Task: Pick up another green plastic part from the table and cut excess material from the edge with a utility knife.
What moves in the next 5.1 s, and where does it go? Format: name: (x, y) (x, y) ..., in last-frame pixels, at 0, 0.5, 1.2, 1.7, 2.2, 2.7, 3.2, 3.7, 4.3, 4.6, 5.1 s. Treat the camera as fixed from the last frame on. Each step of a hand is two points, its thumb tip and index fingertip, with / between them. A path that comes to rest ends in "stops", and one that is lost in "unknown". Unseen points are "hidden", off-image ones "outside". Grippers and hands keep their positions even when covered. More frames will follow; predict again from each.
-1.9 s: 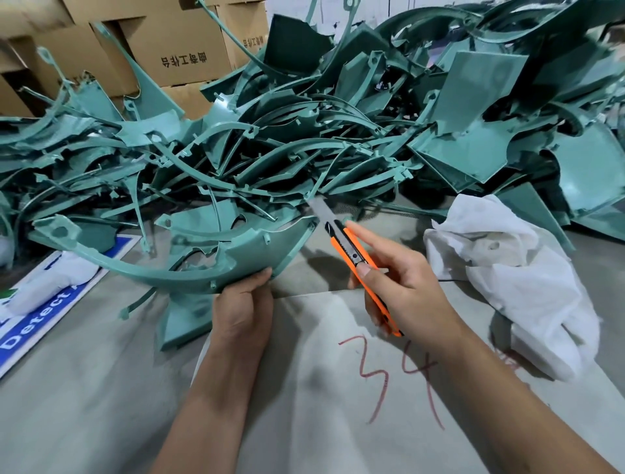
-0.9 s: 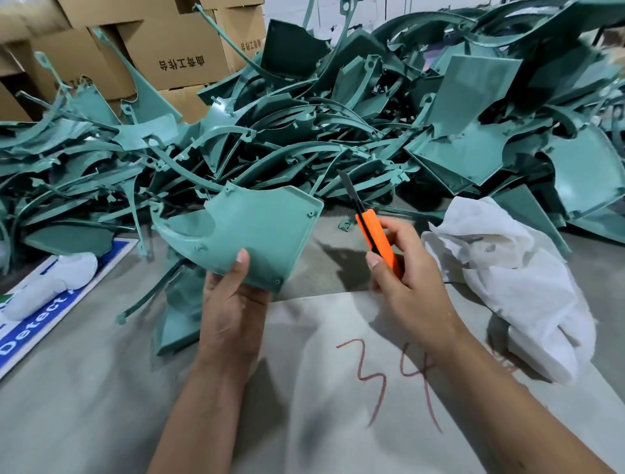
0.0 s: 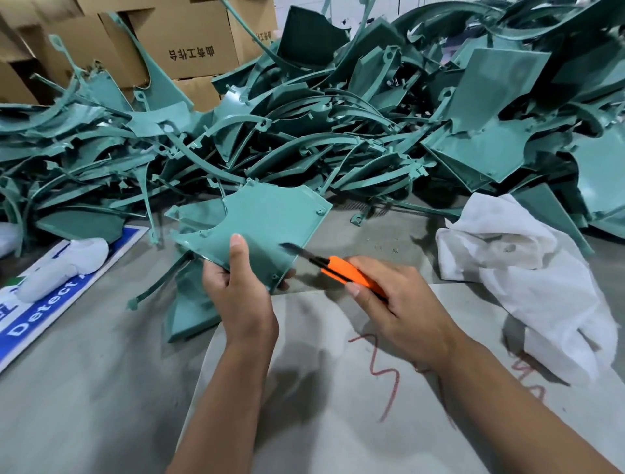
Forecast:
green plastic part: (266, 229) (269, 232) (283, 220) (286, 220) (283, 223) (292, 222) (292, 221) (293, 216) (302, 215) (294, 215) (286, 203)
orange utility knife: (350, 273) (387, 241) (355, 260) (370, 256) (376, 255) (399, 237) (386, 246) (345, 286) (351, 284) (372, 265) (411, 237)
left hand: (232, 238)/(240, 230) (238, 240)/(249, 234) (259, 227)/(257, 225) (259, 228)/(258, 224) (257, 231)/(259, 224) (260, 229)/(264, 219) (260, 228)/(267, 214) (266, 227)/(260, 226) (271, 228)/(264, 227) (266, 227)/(258, 222) (275, 221)/(267, 198)
right hand: (350, 283)/(340, 272) (384, 247)/(378, 240) (354, 269)/(346, 258) (367, 261)/(359, 254) (373, 261)/(364, 249) (396, 245)/(389, 239) (385, 250)/(377, 245) (339, 290)/(341, 286) (343, 288)/(341, 288) (362, 270)/(363, 279) (389, 240)/(410, 261)

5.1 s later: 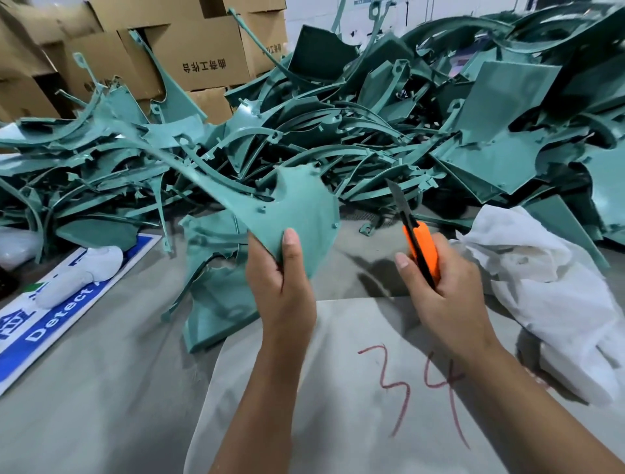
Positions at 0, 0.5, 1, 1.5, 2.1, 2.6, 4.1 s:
green plastic part: (298, 215) (360, 323) (353, 269) (306, 251) (317, 255) (325, 260) (272, 286)
orange utility knife: (422, 249) (459, 246) (474, 245) (372, 281) (379, 266) (363, 275) (446, 232)
left hand: (287, 232)/(279, 210) (351, 280)/(357, 270) (340, 256)/(339, 247) (304, 247)/(312, 236) (318, 245)/(321, 235) (327, 248)/(337, 261) (210, 254)/(232, 279)
right hand: (400, 251)/(420, 273) (475, 213)/(420, 226) (456, 217)/(444, 217) (366, 284)/(375, 300) (375, 268)/(379, 288) (358, 279)/(358, 280) (441, 235)/(436, 256)

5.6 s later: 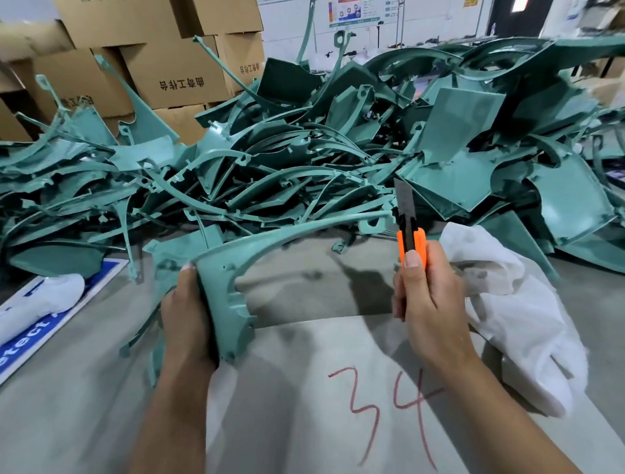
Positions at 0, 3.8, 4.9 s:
green plastic part: (225, 293) (279, 288) (297, 317)
orange utility knife: (412, 247) (371, 265) (365, 274)
left hand: (192, 262)/(222, 273) (280, 294)/(296, 293) (277, 296)/(281, 284)
right hand: (414, 248)/(405, 272) (370, 270)/(359, 253) (365, 277)/(360, 255)

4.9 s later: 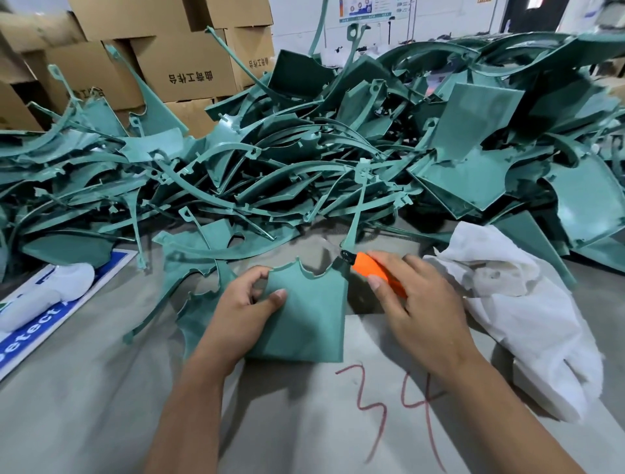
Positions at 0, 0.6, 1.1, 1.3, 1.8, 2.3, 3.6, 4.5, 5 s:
green plastic part: (305, 313) (299, 307) (299, 311) (295, 315) (289, 326) (286, 325) (289, 333) (309, 294) (297, 287)
orange utility knife: (375, 271) (382, 268) (374, 275) (390, 262) (392, 259) (366, 288) (399, 249) (350, 280) (348, 299)
left hand: (284, 291)/(289, 279) (275, 288)/(277, 270) (276, 292)/(278, 276) (274, 295)/(279, 279) (272, 305)/(281, 293) (271, 303)/(281, 290) (278, 308)/(291, 294) (290, 274)/(286, 265) (283, 270)/(280, 262)
right hand: (375, 274)/(370, 251) (382, 276)/(384, 248) (374, 283)/(375, 253) (389, 271)/(394, 246) (388, 269)/(395, 248) (365, 297)/(362, 271) (401, 255)/(407, 230) (361, 276)/(343, 261) (353, 277)/(327, 261)

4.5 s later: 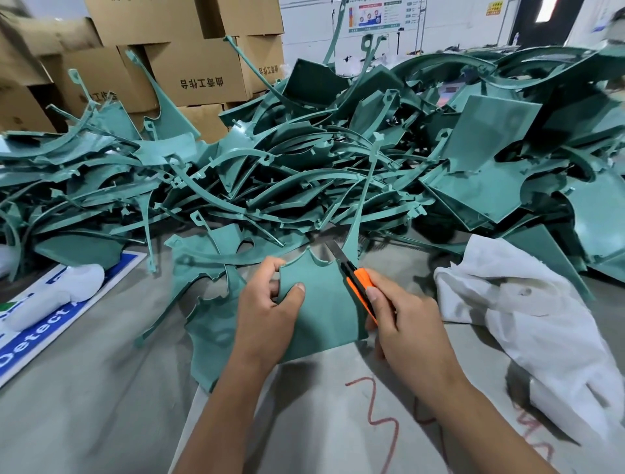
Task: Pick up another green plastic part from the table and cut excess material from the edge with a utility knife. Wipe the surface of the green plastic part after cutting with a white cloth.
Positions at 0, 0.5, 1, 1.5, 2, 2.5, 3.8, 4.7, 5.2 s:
green plastic part: (320, 303) (309, 295) (313, 285) (315, 278) (313, 278) (312, 289) (320, 276) (328, 280) (318, 286)
orange utility knife: (362, 290) (363, 309) (346, 307) (354, 292) (363, 285) (345, 294) (444, 316) stops
white cloth: (537, 324) (537, 324) (537, 324) (537, 324) (537, 324) (537, 324) (537, 324) (537, 324) (518, 297)
left hand: (302, 282)/(298, 273) (295, 278)/(292, 270) (310, 279)/(292, 297) (306, 284)/(280, 299) (305, 285)/(284, 298) (310, 285)/(300, 289) (327, 303)/(317, 307) (312, 282)/(316, 265) (293, 275)/(303, 267)
right hand: (374, 286)/(355, 271) (367, 287)/(340, 270) (357, 290)/(332, 270) (366, 284)/(341, 268) (377, 279)/(354, 263) (364, 290)/(343, 262) (362, 292)/(344, 286) (517, 259)/(544, 251) (523, 309)/(516, 277)

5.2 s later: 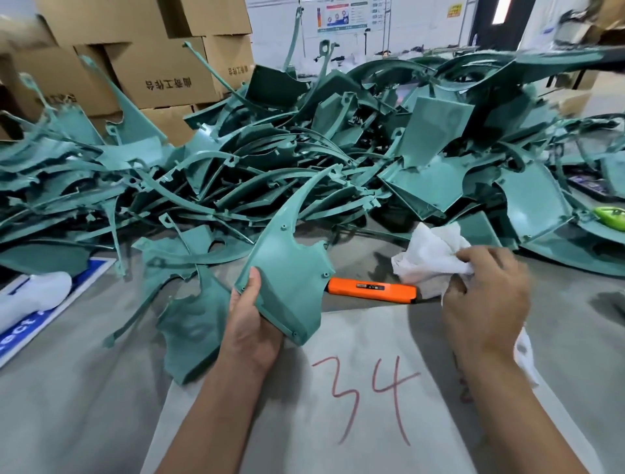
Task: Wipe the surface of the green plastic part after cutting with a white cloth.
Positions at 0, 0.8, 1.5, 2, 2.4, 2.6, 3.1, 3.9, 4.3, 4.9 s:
green plastic part: (285, 279) (274, 274) (280, 277) (256, 260) (273, 240) (268, 283) (273, 276) (272, 250) (393, 201) (317, 301)
white cloth: (451, 274) (333, 276) (332, 293) (306, 312) (324, 288) (329, 297) (330, 271) (310, 296) (384, 280) (364, 319)
left hand: (261, 269)/(271, 261) (248, 264)/(247, 261) (269, 263)/(256, 256) (232, 260)/(248, 258) (242, 256)/(242, 257) (251, 250)/(242, 244) (226, 253)/(244, 263) (223, 249)/(249, 234) (168, 262)/(207, 251) (295, 291)/(300, 283)
right hand: (464, 286)/(458, 258) (352, 255)/(327, 224) (329, 261)/(315, 268) (286, 294)/(286, 301) (325, 271)/(333, 285) (332, 278)/(340, 290) (333, 256)/(325, 262) (304, 277)/(306, 307) (406, 225)/(388, 238) (342, 261)/(354, 293)

